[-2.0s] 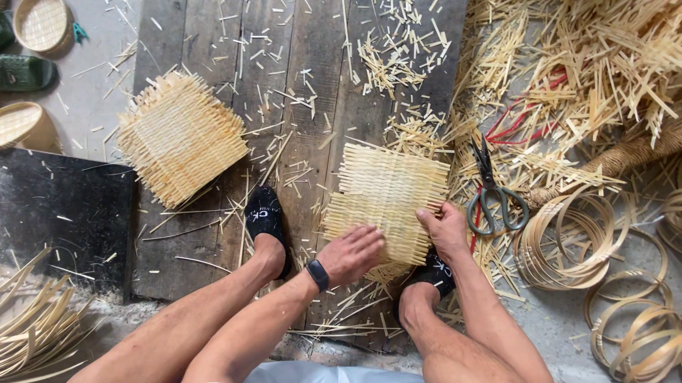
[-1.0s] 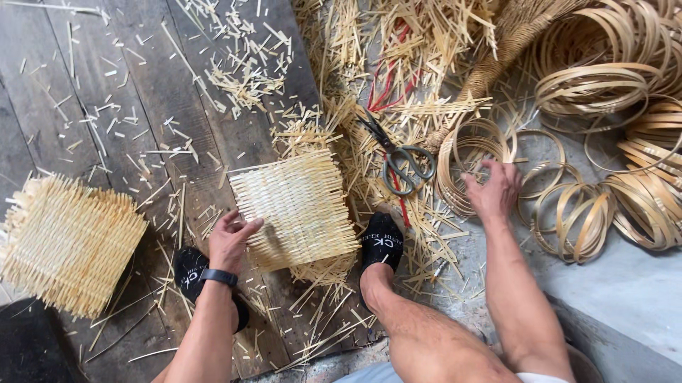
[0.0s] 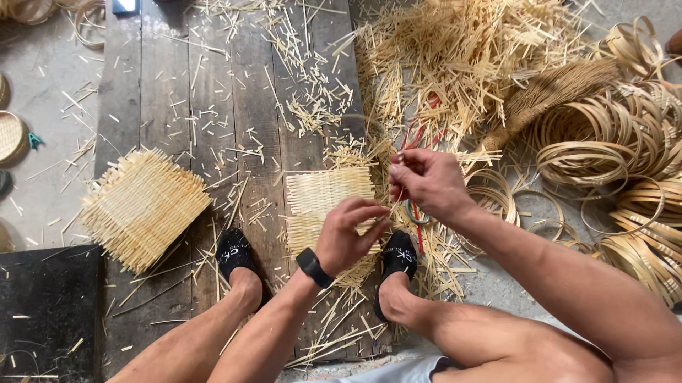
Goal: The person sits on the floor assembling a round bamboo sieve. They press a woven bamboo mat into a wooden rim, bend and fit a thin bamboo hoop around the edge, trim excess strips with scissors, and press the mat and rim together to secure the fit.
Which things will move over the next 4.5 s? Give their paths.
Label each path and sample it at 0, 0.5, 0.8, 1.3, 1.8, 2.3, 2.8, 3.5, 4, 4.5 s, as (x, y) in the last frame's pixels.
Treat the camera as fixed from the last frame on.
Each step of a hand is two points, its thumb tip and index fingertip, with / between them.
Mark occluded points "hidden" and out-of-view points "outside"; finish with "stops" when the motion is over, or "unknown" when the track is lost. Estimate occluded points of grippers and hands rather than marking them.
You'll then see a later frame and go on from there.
thin bamboo hoop: (392, 207) (390, 245) (381, 254) (380, 252) (346, 209) (339, 204) (336, 210) (334, 222) stops
left hand: (387, 225)/(386, 212) (341, 186)/(338, 203) (325, 171)/(333, 213) (323, 180)/(330, 217) (297, 173)/(300, 184) (286, 172)/(282, 193) (289, 180)/(294, 195) (299, 218)/(296, 213) stops
right hand: (392, 167)/(387, 159) (354, 196)/(361, 189) (341, 213)/(342, 206) (335, 212)/(336, 205) (386, 160)/(372, 174) (385, 162)/(388, 185) (379, 178)/(377, 188) (367, 214)/(369, 208) stops

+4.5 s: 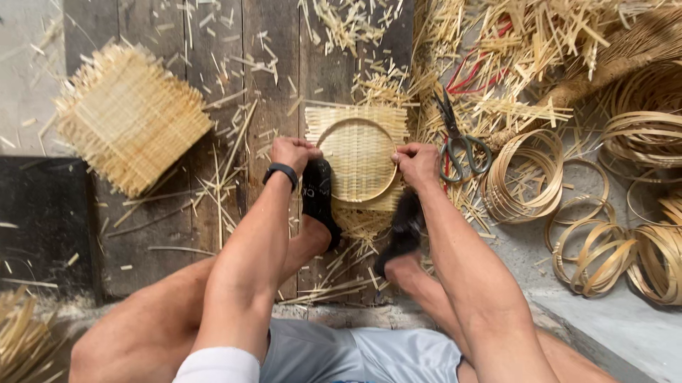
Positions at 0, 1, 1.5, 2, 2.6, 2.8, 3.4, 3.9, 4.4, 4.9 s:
woven bamboo mat: (355, 157) (370, 143) (356, 162) (388, 170) (345, 155) (365, 156) (367, 161) stops
large metal scissors: (457, 141) (457, 141) (457, 141) (457, 141) (451, 152) (449, 180) (421, 159) (412, 157) (411, 155) (417, 158)
round dark wooden mold: hidden hidden hidden (360, 144) (335, 166) (354, 164) (356, 167) stops
left hand: (318, 153)/(313, 150) (354, 128)/(357, 127) (349, 126)/(346, 131) (357, 167)/(360, 168) (359, 182)/(338, 139) (366, 188)/(363, 141) (372, 191)/(358, 142) (365, 197)/(370, 146) stops
right hand: (395, 155)/(397, 149) (344, 187)/(348, 159) (373, 126)/(370, 125) (475, 172)/(475, 169) (434, 186)/(440, 180) (430, 197)/(446, 197) (417, 180)/(439, 172) (423, 172)/(433, 163) (425, 172)/(433, 167) (422, 170)/(434, 169)

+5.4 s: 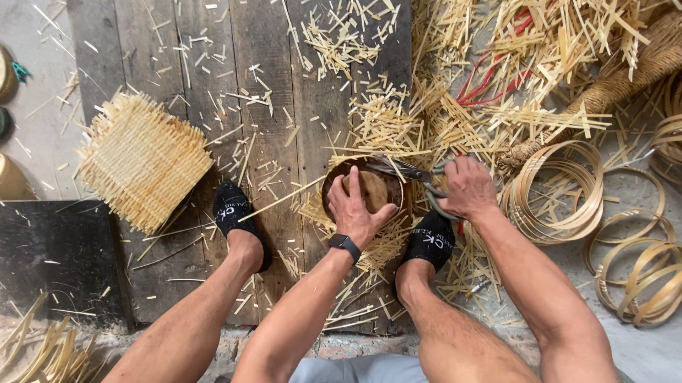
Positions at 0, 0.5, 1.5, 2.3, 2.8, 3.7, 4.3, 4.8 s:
large metal scissors: (422, 176) (418, 174) (423, 180) (413, 174) (469, 150) (476, 159) stops
round dark wooden mold: (362, 191) (361, 191) (363, 193) (362, 200) (370, 198) (368, 213) (365, 204) (366, 195)
left hand: (390, 209)/(358, 163) (387, 216)/(374, 167) (375, 228)/(381, 178) (367, 232)/(384, 187) (374, 191)/(349, 168) (348, 177)/(338, 165) (330, 193)/(331, 196) (343, 214)/(344, 210)
right hand: (439, 186)/(455, 176) (428, 187)/(447, 176) (438, 176)/(448, 174) (435, 181)/(445, 173) (456, 177)/(474, 164) (402, 203)/(411, 199) (405, 201)/(406, 201) (396, 210)/(398, 219)

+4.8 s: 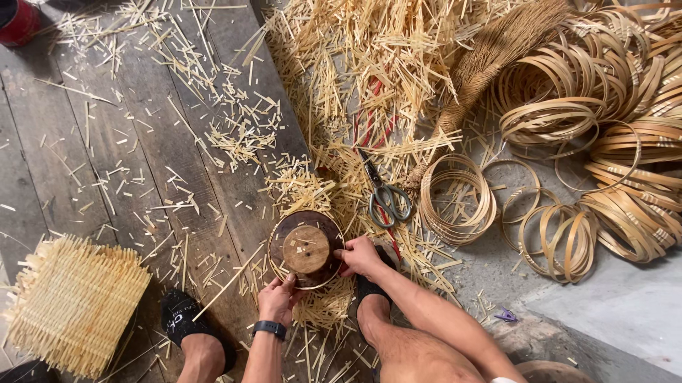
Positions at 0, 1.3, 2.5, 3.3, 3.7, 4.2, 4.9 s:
woven bamboo mat: hidden (284, 273) hidden hidden hidden hidden (92, 61)
round dark wooden mold: (307, 249) (334, 244) (290, 225) (290, 225) hidden hidden hidden
woven bamboo mat: (78, 305) (78, 305) (66, 287) (69, 252) (268, 229) (275, 228) (278, 247)
left hand: (291, 274)/(292, 271) (250, 268)/(257, 271) (136, 286)/(104, 269) (121, 260)/(120, 259) (296, 277)/(292, 261) (257, 245)/(252, 251) (228, 270)/(195, 276)
right hand: (334, 252)/(340, 260) (350, 246)/(340, 232) (337, 240)/(335, 240) (341, 230)/(336, 234) (322, 221)/(325, 217) (320, 221)/(325, 219) (428, 187)/(438, 182)

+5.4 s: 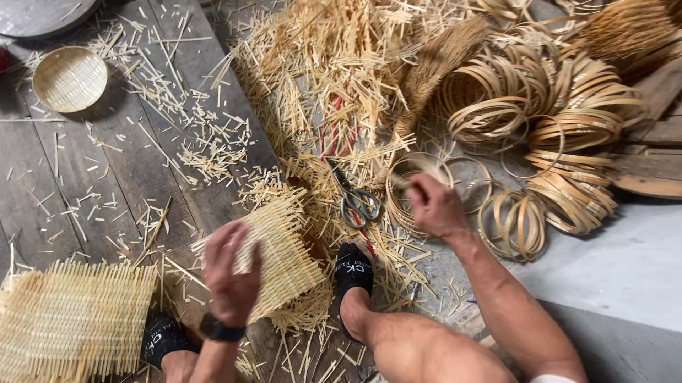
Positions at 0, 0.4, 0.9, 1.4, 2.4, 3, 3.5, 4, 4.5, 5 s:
woven bamboo mat: (266, 259) (266, 259) (266, 259) (266, 259) (266, 259) (266, 259) (266, 259) (266, 259) (266, 259) (259, 234)
thin bamboo hoop: (421, 186) (346, 289) (328, 297) (265, 250) (256, 237) (260, 244) (267, 247) (266, 245) (269, 245) (273, 245)
left hand: (260, 243)/(247, 227) (254, 239)/(279, 259) (223, 243)/(249, 282) (200, 239)/(219, 242) (200, 245)/(210, 261) (218, 255)/(216, 254) (231, 263)/(225, 258) (232, 256)/(227, 253) (235, 260)/(229, 259) (253, 222)/(251, 217)
right hand: (410, 190)/(409, 188) (298, 262)/(293, 247) (259, 267)/(262, 263) (291, 194)/(278, 207) (297, 189)/(293, 214) (293, 220)/(293, 215) (296, 225)/(295, 218) (297, 222)/(297, 215) (298, 223)/(298, 215) (266, 302)/(247, 264)

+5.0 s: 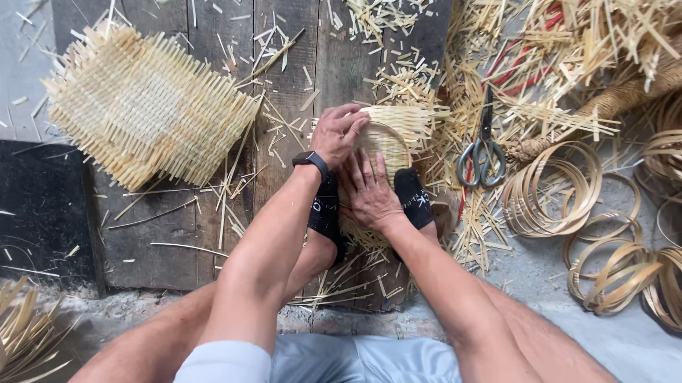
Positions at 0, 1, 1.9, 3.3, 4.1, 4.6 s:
large metal scissors: (483, 145) (483, 145) (478, 144) (427, 172) (423, 158) (420, 156)
round dark wooden mold: hidden hidden (360, 154) (376, 163) stops
woven bamboo mat: (382, 149) (362, 172) (369, 150) (376, 165) stops
left hand: (367, 123)/(367, 115) (359, 121)/(356, 123) (356, 209)/(350, 186) (382, 196)/(382, 143) (383, 198)/(381, 140) (382, 199)/(390, 146)
right hand: (335, 209)/(339, 163) (374, 127)/(372, 130) (460, 172)/(475, 161) (434, 187)/(458, 166) (440, 169)/(451, 162) (438, 169)/(450, 158)

